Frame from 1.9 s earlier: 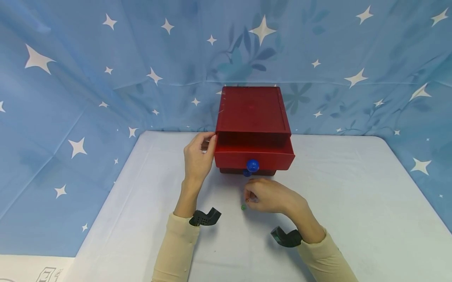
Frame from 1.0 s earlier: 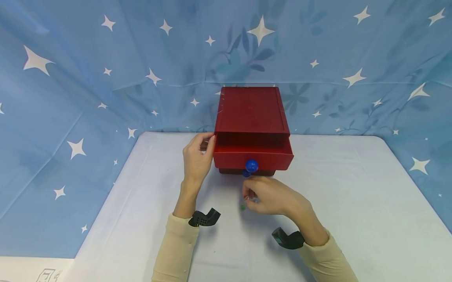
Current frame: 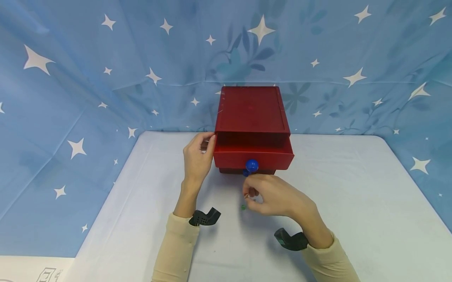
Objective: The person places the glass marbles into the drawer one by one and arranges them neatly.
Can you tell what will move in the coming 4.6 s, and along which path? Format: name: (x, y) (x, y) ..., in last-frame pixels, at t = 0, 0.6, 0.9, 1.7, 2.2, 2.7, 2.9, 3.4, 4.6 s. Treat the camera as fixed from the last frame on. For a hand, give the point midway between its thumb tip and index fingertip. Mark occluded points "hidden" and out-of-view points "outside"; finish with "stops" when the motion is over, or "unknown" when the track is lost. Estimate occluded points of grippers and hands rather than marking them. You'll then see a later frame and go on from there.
amber glass marble: (246, 196) (247, 194) (248, 193) (253, 186) (255, 180) (261, 168) (264, 163) (276, 150) hidden
right hand: (251, 201) (253, 198) (254, 198) (257, 190) (260, 184) (266, 173) (269, 168) (280, 152) (285, 148)

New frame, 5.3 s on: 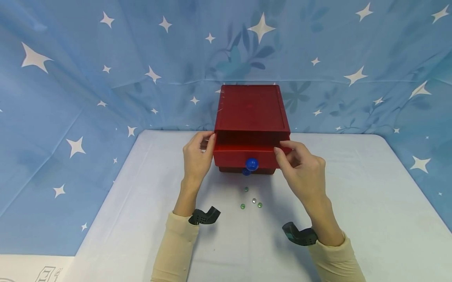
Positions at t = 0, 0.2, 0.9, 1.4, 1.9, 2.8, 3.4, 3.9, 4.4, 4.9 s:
right hand: (283, 148) (281, 150) (268, 161) (257, 169) (252, 177) (241, 189) (239, 191) (238, 192) (242, 190) (243, 190)

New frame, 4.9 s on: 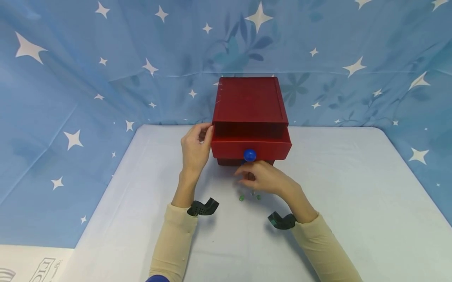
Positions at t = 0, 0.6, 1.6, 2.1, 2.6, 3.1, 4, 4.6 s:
right hand: (242, 183) (246, 183) (249, 184) (248, 185) (247, 186) (246, 186) (242, 192) (248, 184)

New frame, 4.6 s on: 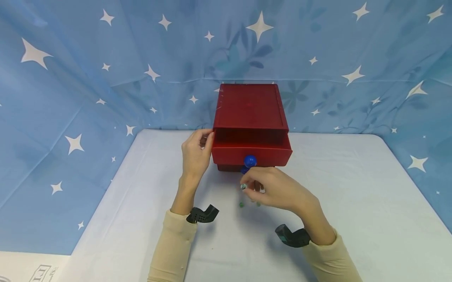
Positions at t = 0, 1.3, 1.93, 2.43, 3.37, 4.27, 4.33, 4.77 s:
blue-green glass marble: (243, 186) (278, 141) hidden hidden hidden hidden hidden hidden
right hand: (248, 191) (282, 143) (284, 142) (281, 144) (269, 153) (253, 167) (252, 167) (249, 174)

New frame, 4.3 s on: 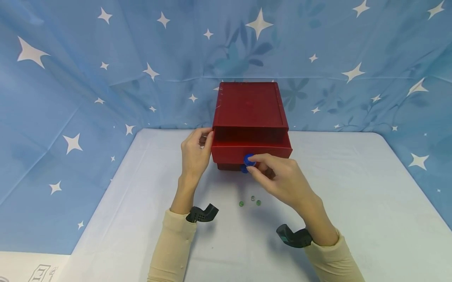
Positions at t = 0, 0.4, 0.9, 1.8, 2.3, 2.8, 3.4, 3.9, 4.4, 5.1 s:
right hand: (252, 167) (249, 174) (243, 185) (242, 195) (242, 199) (243, 202) stops

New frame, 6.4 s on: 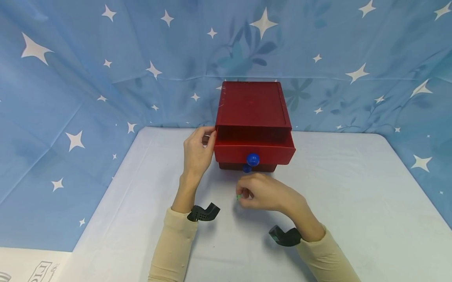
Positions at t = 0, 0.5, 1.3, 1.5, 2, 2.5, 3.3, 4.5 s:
green glass marble: (239, 197) (242, 195) (249, 184) (253, 179) (256, 169) (258, 164) (269, 150) hidden
right hand: (245, 201) (247, 198) (255, 190) (258, 185) (263, 174) (265, 170) (275, 155) (289, 140)

